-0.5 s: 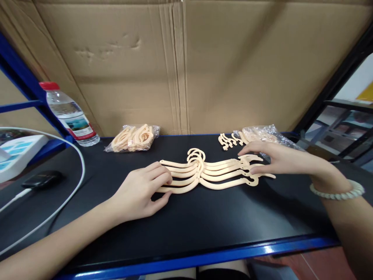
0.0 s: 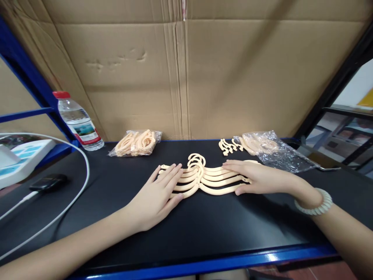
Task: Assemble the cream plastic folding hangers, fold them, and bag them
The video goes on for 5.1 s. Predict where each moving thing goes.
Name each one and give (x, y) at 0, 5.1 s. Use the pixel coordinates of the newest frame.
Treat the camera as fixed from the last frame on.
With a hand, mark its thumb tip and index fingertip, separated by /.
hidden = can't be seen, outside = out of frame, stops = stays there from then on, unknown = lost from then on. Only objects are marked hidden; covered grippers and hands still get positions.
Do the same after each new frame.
stack of cream plastic hangers: (201, 173) (202, 164)
cream plastic folding hanger: (200, 184) (201, 171)
left hand: (182, 194)/(186, 171) (161, 152)/(163, 155)

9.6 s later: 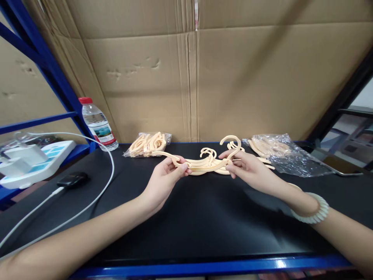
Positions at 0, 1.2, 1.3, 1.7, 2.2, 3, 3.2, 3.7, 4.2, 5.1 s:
cream plastic folding hanger: (227, 160) (241, 160) (242, 161) (239, 166) (239, 166) (243, 166) stops
small curved cream hanger end piece: (168, 156) (169, 151) (170, 152) (169, 153) (170, 154) (167, 155) (169, 156) (167, 152) (157, 157) (168, 153)
left hand: (191, 164)/(185, 163) (190, 165)/(183, 167) (190, 166)/(183, 169) (190, 169)/(181, 170) (191, 169)/(183, 171) (188, 168)/(183, 170) (189, 170)/(183, 172) (188, 163)/(183, 167) (187, 161)/(183, 159) (188, 165)/(183, 167)
right hand: (225, 164)/(221, 161) (238, 160)/(233, 168) (238, 161)/(233, 168) (236, 166)/(231, 172) (234, 167)/(230, 171) (238, 166)/(234, 169) stops

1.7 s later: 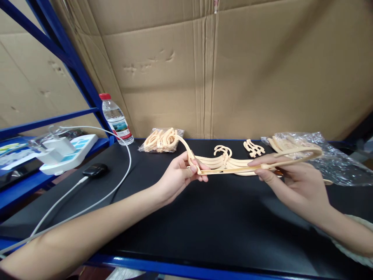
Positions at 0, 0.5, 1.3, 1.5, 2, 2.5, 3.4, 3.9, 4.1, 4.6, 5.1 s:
cream plastic folding hanger: (262, 166) (262, 167) (268, 167) (269, 168) (269, 167) (269, 163) (269, 165) (266, 168) (267, 168) (269, 167) (270, 168)
small curved cream hanger end piece: (188, 149) (187, 151) (184, 153) (186, 154) (184, 149) (174, 153) (188, 149) stops
left hand: (205, 167)/(196, 167) (206, 167)/(197, 168) (205, 166)/(198, 167) (205, 169)/(198, 169) (204, 161)/(198, 165) (203, 159)/(198, 156) (204, 163)/(198, 164) (206, 171)/(201, 169) (206, 173)/(200, 171) (206, 165)/(199, 168) (207, 167)/(198, 168)
right hand: (260, 167)/(254, 173) (257, 168)/(252, 172) (263, 168)/(258, 171) (263, 169)/(258, 171) (264, 167)/(257, 169) (263, 164)/(256, 166) (265, 167)/(258, 168) (260, 169)/(256, 173) (260, 169)/(257, 173) (262, 168)/(256, 169) (263, 169)/(258, 170)

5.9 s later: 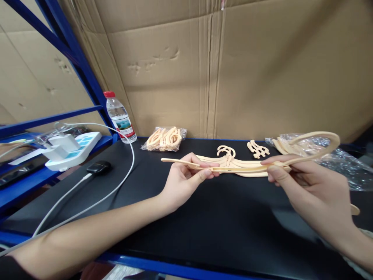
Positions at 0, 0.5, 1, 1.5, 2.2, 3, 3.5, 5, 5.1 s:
stack of cream plastic hangers: (230, 162) (230, 162) (230, 162) (230, 162) (232, 164) (224, 155) stops
cream plastic folding hanger: (277, 164) (246, 145) (257, 142) (245, 180) (240, 180) (240, 180) (239, 179) (243, 177) (240, 177)
small curved cream hanger end piece: (185, 163) (175, 153) (188, 148) (179, 184) (179, 187) (179, 187) (181, 186) stops
left hand: (217, 171)/(205, 171) (202, 156)/(197, 158) (188, 149)/(184, 149) (176, 188)/(175, 187) (212, 176)/(216, 160) (203, 161)/(206, 150) (185, 193)/(189, 192) (186, 184)/(190, 178) (185, 183)/(187, 178)
right hand: (270, 167)/(271, 178) (252, 164)/(251, 163) (266, 158)/(262, 160) (263, 194)/(265, 195) (265, 175)/(255, 161) (263, 158)/(256, 150) (316, 200)/(309, 196) (288, 193)/(286, 188) (283, 191)/(284, 189)

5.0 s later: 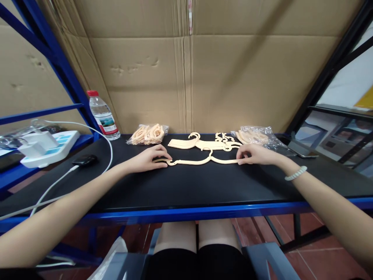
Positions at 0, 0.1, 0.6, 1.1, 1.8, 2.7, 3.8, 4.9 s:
small curved cream hanger end piece: hidden hidden (228, 137) (228, 137) (227, 136) (198, 131) (170, 128) (165, 127)
cream plastic folding hanger: hidden hidden hidden hidden hidden hidden (197, 141) (200, 133)
left hand: (168, 165)/(171, 161) (167, 164)/(169, 162) (175, 151)/(176, 149) (176, 150)/(177, 150) (177, 152)/(178, 152) (189, 149)/(191, 146) (177, 138)/(176, 139) (171, 137)/(172, 135)
right hand: (237, 163)/(238, 162) (234, 162)/(236, 162) (239, 135)/(237, 137) (231, 139)/(234, 139) (227, 137)/(230, 137) (196, 141)/(195, 141) (204, 142)/(201, 142) (219, 137)/(218, 137)

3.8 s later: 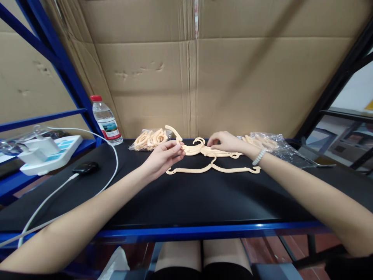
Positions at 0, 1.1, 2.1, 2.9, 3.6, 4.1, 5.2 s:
small curved cream hanger end piece: (176, 135) (170, 134) (170, 143) (173, 146) (174, 146) (172, 146) (161, 144)
cream plastic folding hanger: (203, 147) (206, 139) (222, 137) (228, 140) (226, 143) (224, 146) (222, 139)
left hand: (183, 146)/(182, 146) (177, 144)/(177, 141) (182, 151)/(179, 148) (187, 154)/(184, 155) (187, 156)/(181, 157) (186, 158)/(180, 156) (190, 155)/(184, 153)
right hand: (211, 148)/(207, 148) (226, 143)/(225, 143) (230, 143)/(228, 146) (227, 143)/(230, 153) (223, 146)/(222, 151) (220, 148)/(226, 158) (220, 139)/(225, 149)

